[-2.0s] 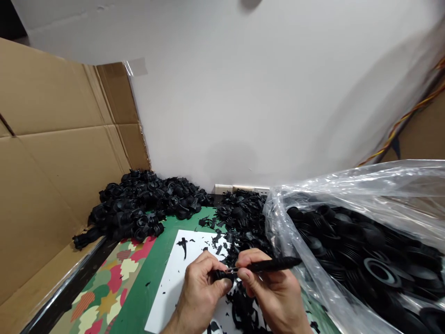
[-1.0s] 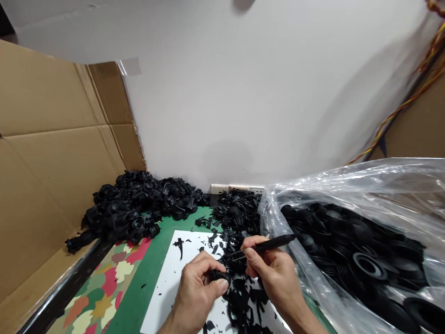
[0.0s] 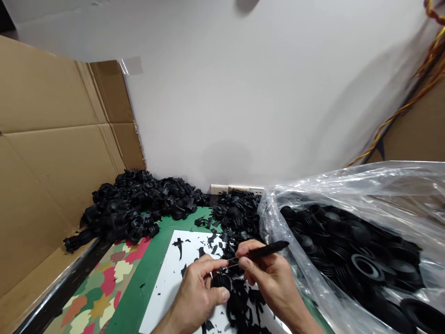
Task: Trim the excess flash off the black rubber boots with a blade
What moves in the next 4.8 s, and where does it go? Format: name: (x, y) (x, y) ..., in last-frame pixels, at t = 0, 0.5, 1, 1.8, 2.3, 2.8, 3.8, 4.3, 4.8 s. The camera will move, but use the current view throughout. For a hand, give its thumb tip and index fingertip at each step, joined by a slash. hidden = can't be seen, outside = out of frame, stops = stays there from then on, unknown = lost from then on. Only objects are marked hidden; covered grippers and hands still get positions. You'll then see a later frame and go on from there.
black-handled trimming blade: (261, 251) (266, 258) (258, 267) (273, 255) (260, 263) (259, 264) (270, 256) (261, 265) (263, 274)
left hand: (229, 294)/(233, 269) (225, 283)/(221, 274) (230, 285)/(222, 276) (225, 284)/(223, 278) (227, 284)/(222, 276) (227, 283)/(221, 275) (225, 282)/(221, 271) (227, 283)/(223, 273) (233, 289)/(227, 281)
right hand: (241, 256)/(241, 255) (242, 262)/(241, 264) (234, 270)/(234, 272) (249, 252)/(248, 253) (236, 267)/(234, 265) (233, 266)/(232, 266) (244, 260)/(243, 260) (235, 268)/(235, 266) (241, 262)/(237, 270)

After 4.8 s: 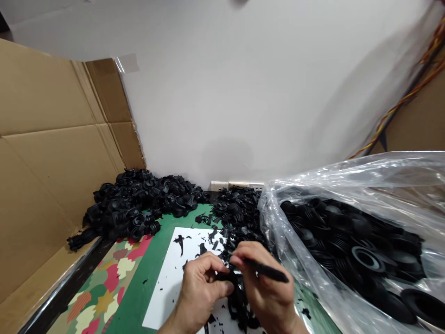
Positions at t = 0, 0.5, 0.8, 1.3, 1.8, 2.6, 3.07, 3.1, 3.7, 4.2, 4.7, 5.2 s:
black-handled trimming blade: (261, 268) (269, 249) (266, 252) (266, 254) (255, 265) (263, 248) (261, 250) (262, 250) (259, 257) (256, 258) (259, 282) (274, 246)
black ribbed rubber boot: (224, 277) (220, 270) (219, 270) (219, 270) (217, 272) (223, 274) (223, 275) (223, 275) (220, 270) (220, 270) (222, 277) (222, 271)
left hand: (232, 283)/(227, 275) (224, 276)/(222, 265) (225, 275)/(223, 264) (224, 278)/(222, 266) (230, 277)/(223, 269) (229, 285)/(228, 270) (228, 287)/(227, 263) (228, 286)/(227, 263) (227, 277)/(224, 265) (228, 278)/(225, 270) (232, 280)/(228, 277) (226, 279)/(225, 266)
right hand: (240, 257)/(236, 265) (245, 251)/(244, 251) (241, 254)/(241, 255) (240, 256)/(240, 256) (231, 268)/(230, 272) (241, 250)/(240, 248) (241, 253)/(240, 251) (242, 253)/(240, 249) (235, 260)/(235, 260) (231, 261)/(232, 261) (236, 265)/(232, 273) (250, 245)/(250, 244)

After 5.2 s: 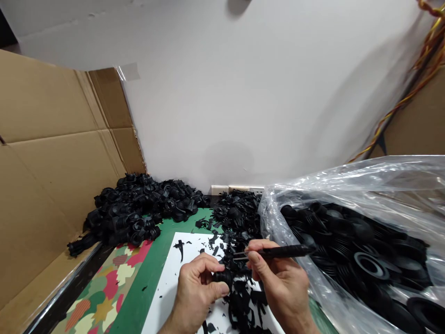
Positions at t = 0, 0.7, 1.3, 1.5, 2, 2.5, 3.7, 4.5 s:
black-handled trimming blade: (275, 252) (268, 254) (267, 253) (264, 251) (240, 257) (239, 259) (242, 259) (263, 255)
black ribbed rubber boot: (222, 277) (218, 273) (216, 272) (216, 271) (211, 270) (216, 269) (218, 266) (215, 267)
left hand: (227, 286)/(225, 272) (223, 282)/(221, 269) (221, 280)/(219, 266) (220, 282)/(219, 267) (214, 273)/(220, 263) (213, 281)/(218, 261) (223, 276)/(217, 257) (219, 274)/(216, 266)
right hand: (251, 251)/(251, 250) (245, 254)/(245, 254) (245, 253)/(246, 253) (242, 252)/(244, 254) (224, 263)/(226, 271) (225, 258)/(226, 274) (223, 259)/(230, 274) (243, 253)/(237, 251)

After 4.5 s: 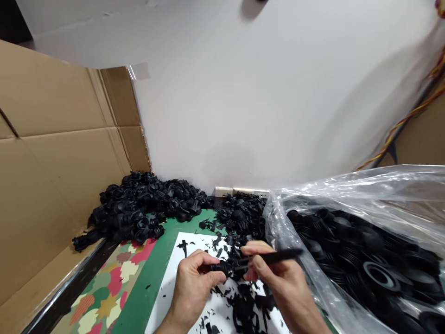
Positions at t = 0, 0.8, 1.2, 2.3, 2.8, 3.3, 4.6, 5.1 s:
black-handled trimming blade: (270, 258) (262, 266) (263, 280) (275, 254) (275, 247) (266, 250) (244, 261) (346, 229)
black ribbed rubber boot: (220, 268) (219, 276) (220, 280) (224, 281) (224, 279) (220, 278) (220, 262) hidden
left hand: (224, 275)/(221, 267) (228, 282)/(225, 280) (234, 291)/(229, 286) (230, 288)/(229, 280) (232, 288)/(228, 275) (225, 283)/(222, 277) (217, 273)/(215, 255) (209, 246)/(207, 252)
right hand: (250, 256)/(243, 253) (240, 266)/(239, 264) (240, 276)/(238, 276) (256, 251)/(252, 258) (264, 242)/(257, 258) (254, 244)/(251, 261) (226, 270)/(228, 278) (331, 229)/(322, 238)

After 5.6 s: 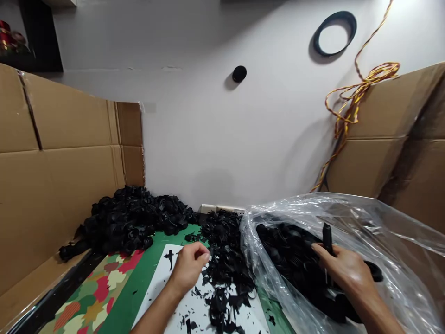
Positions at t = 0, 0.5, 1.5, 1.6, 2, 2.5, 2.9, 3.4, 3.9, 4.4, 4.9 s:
black-handled trimming blade: (327, 249) (323, 245) (231, 253) (237, 250) (237, 256) (229, 265) (244, 251) (235, 258) (224, 265) (237, 254) (238, 258)
black ribbed rubber boot: hidden hidden (203, 261) (203, 260) (203, 260) (205, 267) (197, 259) (201, 261) (196, 253) (194, 254) (205, 262)
left hand: (209, 254)/(210, 259) (220, 262)/(229, 259) (202, 256)/(198, 250) (201, 256)/(197, 250) (203, 261)/(198, 252) (208, 266)/(200, 261) (197, 255)/(189, 249) (202, 259)/(195, 256) (196, 254)/(187, 251) (194, 251)/(185, 252) (208, 261)/(198, 259)
right hand: (313, 242)/(315, 255) (307, 238)/(301, 241) (219, 250)/(219, 260) (224, 246)/(222, 254) (220, 249)/(220, 253) (215, 261)/(213, 265) (230, 247)/(231, 254) (218, 256)/(219, 258) (215, 262)/(215, 273) (222, 251)/(220, 262) (220, 255)/(220, 255)

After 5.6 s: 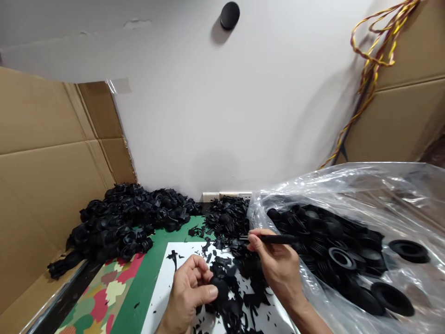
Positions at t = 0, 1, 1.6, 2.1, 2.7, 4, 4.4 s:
black-handled trimming blade: (268, 238) (233, 265) (226, 266) (243, 244) (243, 263) (248, 233) (255, 251)
black ribbed rubber boot: (218, 283) (215, 277) (215, 284) (216, 273) (203, 269) (212, 271) (208, 264)
left hand: (219, 289)/(208, 275) (224, 283)/(219, 268) (215, 286)/(223, 279) (221, 280)/(214, 262) (195, 252)/(198, 269) (222, 287)/(218, 267) (212, 268)/(208, 254)
right hand: (251, 235)/(250, 236) (224, 272)/(225, 278) (221, 271)/(227, 280) (234, 244)/(233, 249) (223, 259)/(219, 255) (240, 230)/(242, 242) (236, 244)/(234, 252)

